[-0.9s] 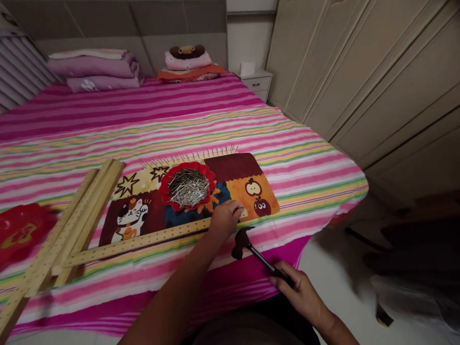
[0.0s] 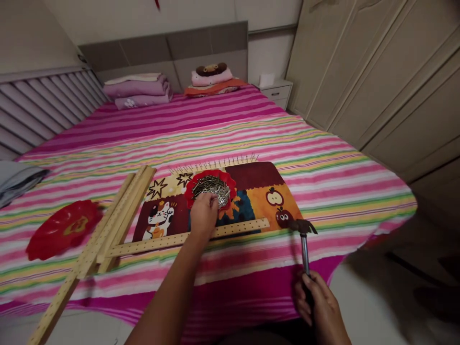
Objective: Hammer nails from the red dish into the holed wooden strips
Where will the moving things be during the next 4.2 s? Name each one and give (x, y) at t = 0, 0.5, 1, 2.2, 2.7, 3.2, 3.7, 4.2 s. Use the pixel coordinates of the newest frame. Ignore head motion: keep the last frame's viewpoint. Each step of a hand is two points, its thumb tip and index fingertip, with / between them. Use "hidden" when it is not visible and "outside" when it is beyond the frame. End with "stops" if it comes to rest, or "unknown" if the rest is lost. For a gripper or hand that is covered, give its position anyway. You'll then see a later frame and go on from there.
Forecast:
steel nail: hidden hidden (210, 194) (214, 218) (213, 227) (251, 222) (264, 220) (267, 223)
left hand: (217, 200)/(220, 199) (216, 201)/(218, 203) (211, 196)/(212, 199) (217, 219)/(213, 218) (210, 232)/(214, 231) (250, 229)/(251, 227) (264, 222)/(265, 224) (265, 224)/(266, 227)

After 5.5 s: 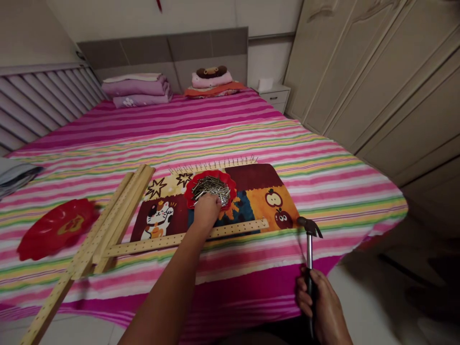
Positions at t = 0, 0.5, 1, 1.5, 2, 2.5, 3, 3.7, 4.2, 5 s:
steel nail: hidden (215, 192) (211, 196) (213, 222) (212, 223) (233, 220) (254, 217) (255, 221) hidden hidden
left hand: (218, 203)/(220, 206) (218, 191)/(216, 193) (214, 194)/(211, 195) (215, 225)/(212, 223) (210, 229)/(214, 227) (232, 225)/(233, 226) (255, 219)/(255, 218) (253, 221)/(257, 224) (247, 220)/(250, 216) (212, 200)/(213, 202)

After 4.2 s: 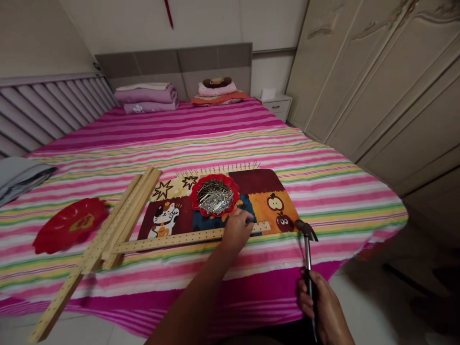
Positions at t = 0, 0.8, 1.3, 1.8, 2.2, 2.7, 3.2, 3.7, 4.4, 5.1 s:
steel nail: hidden hidden (214, 197) (232, 208) (257, 222) (260, 225) (259, 225) hidden hidden hidden
steel nail: hidden hidden hidden hidden hidden hidden hidden hidden (217, 197) (232, 209)
left hand: (249, 222)/(252, 219) (215, 202)/(217, 204) (217, 202)/(215, 199) (235, 210)/(232, 210) (258, 225)/(259, 226) (258, 227)/(260, 228) (259, 227)/(261, 230) (230, 214)/(235, 213) (219, 198)/(219, 199) (234, 216)/(233, 209)

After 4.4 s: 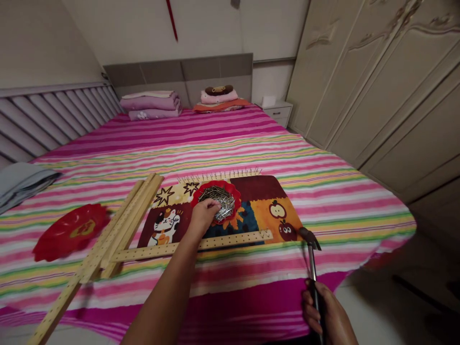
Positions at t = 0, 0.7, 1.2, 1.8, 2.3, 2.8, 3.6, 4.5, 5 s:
steel nail: (218, 204) (234, 216) (251, 224) (253, 228) (256, 231) (254, 230) hidden hidden hidden
steel nail: hidden hidden hidden hidden hidden hidden hidden (209, 221) (202, 237)
left hand: (220, 205)/(220, 206) (236, 224)/(235, 217) (251, 227)/(253, 225) (253, 229)/(255, 227) (254, 232)/(258, 233) (250, 235)/(255, 230) (218, 210)/(220, 213) (206, 217)/(200, 223) (204, 238)/(199, 236)

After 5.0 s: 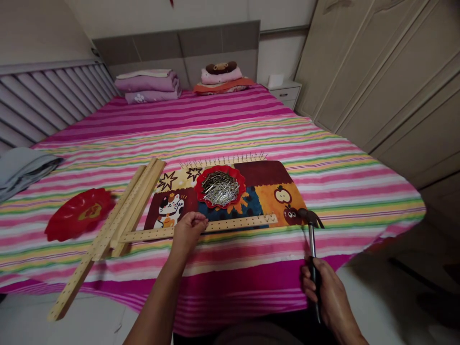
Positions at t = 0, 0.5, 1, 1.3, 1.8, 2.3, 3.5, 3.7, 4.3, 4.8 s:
steel nail: (206, 220) (201, 225) (206, 225) (241, 218) (258, 216) (260, 218) hidden hidden hidden hidden
left hand: (209, 221)/(204, 219) (199, 228)/(201, 228) (205, 226)/(207, 230) (240, 223)/(240, 224) (257, 219)/(258, 219) (257, 220)/(261, 222) (239, 213)/(244, 211) (218, 196)/(219, 196) (215, 191)/(217, 192) (215, 189)/(212, 185)

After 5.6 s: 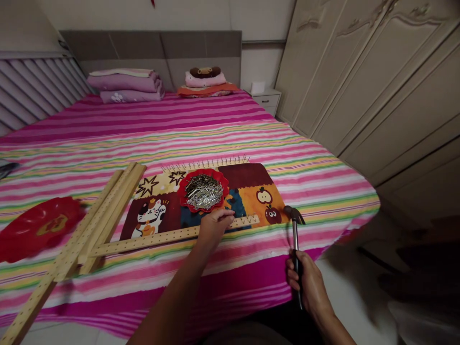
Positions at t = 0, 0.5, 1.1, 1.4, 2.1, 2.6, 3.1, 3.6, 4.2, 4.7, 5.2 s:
steel nail: hidden hidden hidden hidden hidden (200, 197) (228, 219) (235, 220) (230, 221) hidden hidden
left hand: (232, 217)/(235, 214) (234, 218)/(237, 215) (228, 219)/(233, 213) (196, 203)/(197, 204) (195, 201)/(196, 204) (200, 201)/(202, 197) (228, 221)/(228, 219) (234, 222)/(236, 222) (226, 224)/(229, 221) (205, 202)/(206, 204) (207, 205)/(209, 199)

